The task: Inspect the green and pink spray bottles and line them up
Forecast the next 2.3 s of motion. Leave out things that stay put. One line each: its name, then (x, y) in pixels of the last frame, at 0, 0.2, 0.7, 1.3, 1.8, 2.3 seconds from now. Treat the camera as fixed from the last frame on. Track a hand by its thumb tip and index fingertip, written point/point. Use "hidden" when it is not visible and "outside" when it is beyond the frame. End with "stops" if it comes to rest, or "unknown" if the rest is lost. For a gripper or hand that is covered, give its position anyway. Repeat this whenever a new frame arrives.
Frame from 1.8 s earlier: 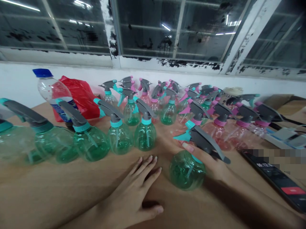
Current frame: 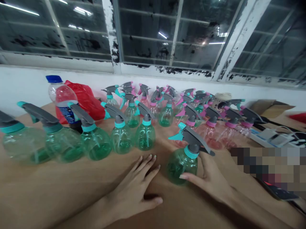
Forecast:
green spray bottle: (186, 157) (186, 156) (169, 133) (167, 129) stops
pink spray bottle: (188, 122) (188, 122) (188, 122) (188, 122) (188, 122) (191, 129)
left hand: (162, 202)/(161, 168) (161, 202)/(160, 168) (162, 202)/(160, 168) (161, 205)/(159, 168) (160, 196)/(160, 167) (168, 174)/(171, 165)
right hand: (181, 172)/(184, 151) (181, 171)/(189, 150) (163, 141)/(170, 127) (162, 136)/(171, 121) (197, 135)/(197, 131) (185, 130)/(192, 125)

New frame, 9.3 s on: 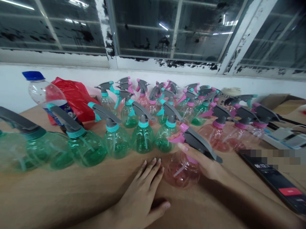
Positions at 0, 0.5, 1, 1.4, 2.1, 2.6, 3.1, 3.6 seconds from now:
pink spray bottle: (187, 159) (187, 159) (188, 161) (194, 159) (191, 132) (191, 128) stops
pink spray bottle: (216, 129) (216, 129) (216, 129) (216, 129) (216, 129) (216, 129) (213, 127) (227, 154)
right hand: (180, 146)/(175, 143) (177, 148)/(170, 136) (181, 169)/(182, 144) (190, 173)/(196, 151) (190, 138)/(199, 128) (209, 134)/(212, 127) (211, 128)/(217, 122) (219, 157)/(231, 148)

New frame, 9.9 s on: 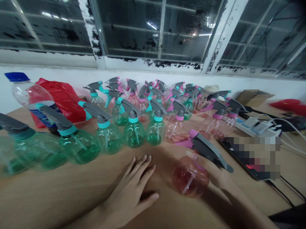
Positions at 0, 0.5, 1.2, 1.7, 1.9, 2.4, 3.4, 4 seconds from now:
pink spray bottle: (196, 165) (196, 166) (195, 168) (198, 165) (208, 151) (201, 126) (196, 120) (196, 120)
left hand: (157, 194)/(157, 168) (158, 195)/(157, 168) (158, 194)/(157, 167) (164, 185)/(162, 165) (169, 180)/(168, 164) (180, 176)/(185, 165) (187, 167)/(195, 160) (195, 180)/(206, 176)
right hand: (188, 156)/(187, 156) (187, 152)/(188, 161) (188, 169)/(189, 154) (197, 176)/(194, 152) (207, 156)/(206, 140) (200, 126)/(205, 121) (225, 119)/(224, 118) (216, 118)/(218, 118)

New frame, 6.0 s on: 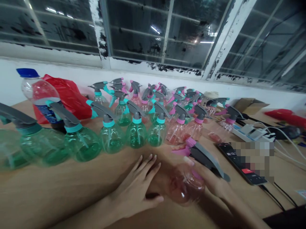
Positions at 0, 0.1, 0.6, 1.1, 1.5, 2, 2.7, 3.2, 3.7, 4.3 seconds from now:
pink spray bottle: (192, 174) (193, 173) (197, 170) (197, 168) (198, 166) (197, 167) (197, 166) stops
right hand: (185, 161)/(182, 163) (186, 160)/(183, 162) (192, 159)/(189, 154) unknown

